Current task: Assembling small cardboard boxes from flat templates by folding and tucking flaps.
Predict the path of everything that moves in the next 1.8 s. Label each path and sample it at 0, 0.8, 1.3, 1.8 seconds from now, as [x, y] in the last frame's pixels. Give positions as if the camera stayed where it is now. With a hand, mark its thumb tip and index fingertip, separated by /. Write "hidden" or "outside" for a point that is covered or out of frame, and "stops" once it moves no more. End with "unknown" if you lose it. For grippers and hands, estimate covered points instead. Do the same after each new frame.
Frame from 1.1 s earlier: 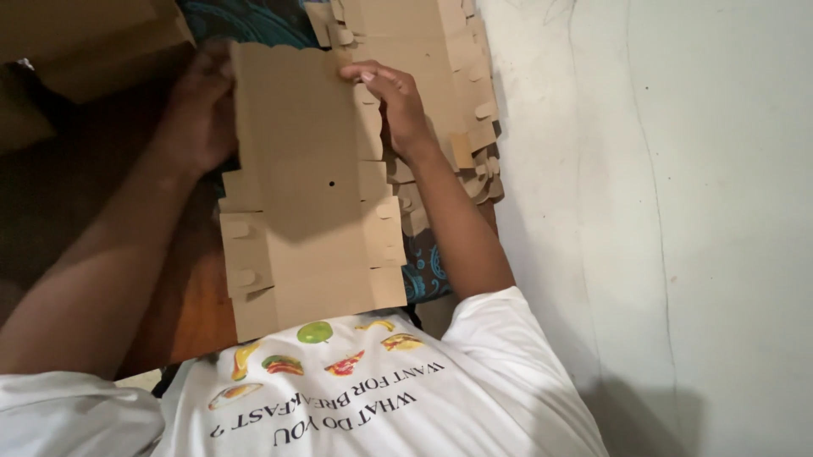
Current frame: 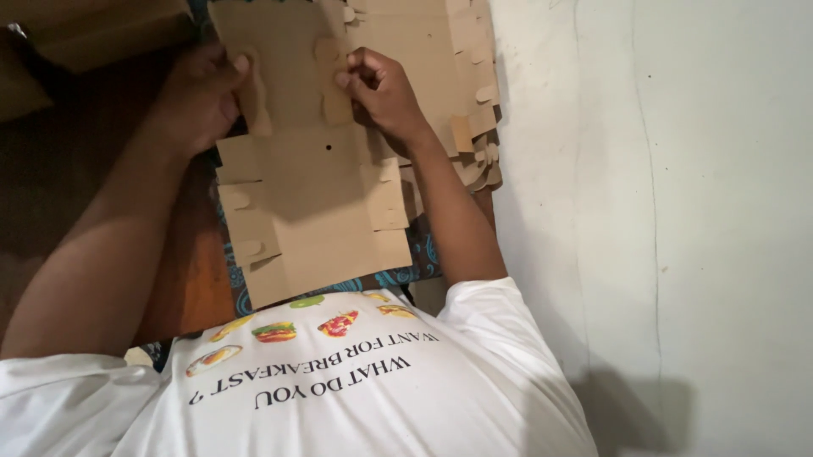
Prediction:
brown cardboard box template: [306, 150] [308, 129] [321, 106] [306, 100]
left hand: [246, 61]/[253, 44] [258, 81]/[266, 79] [280, 110]/[286, 97] [270, 99]/[277, 93]
right hand: [338, 74]/[351, 82] [350, 63]/[368, 86] [365, 44]/[376, 70] [357, 51]/[360, 84]

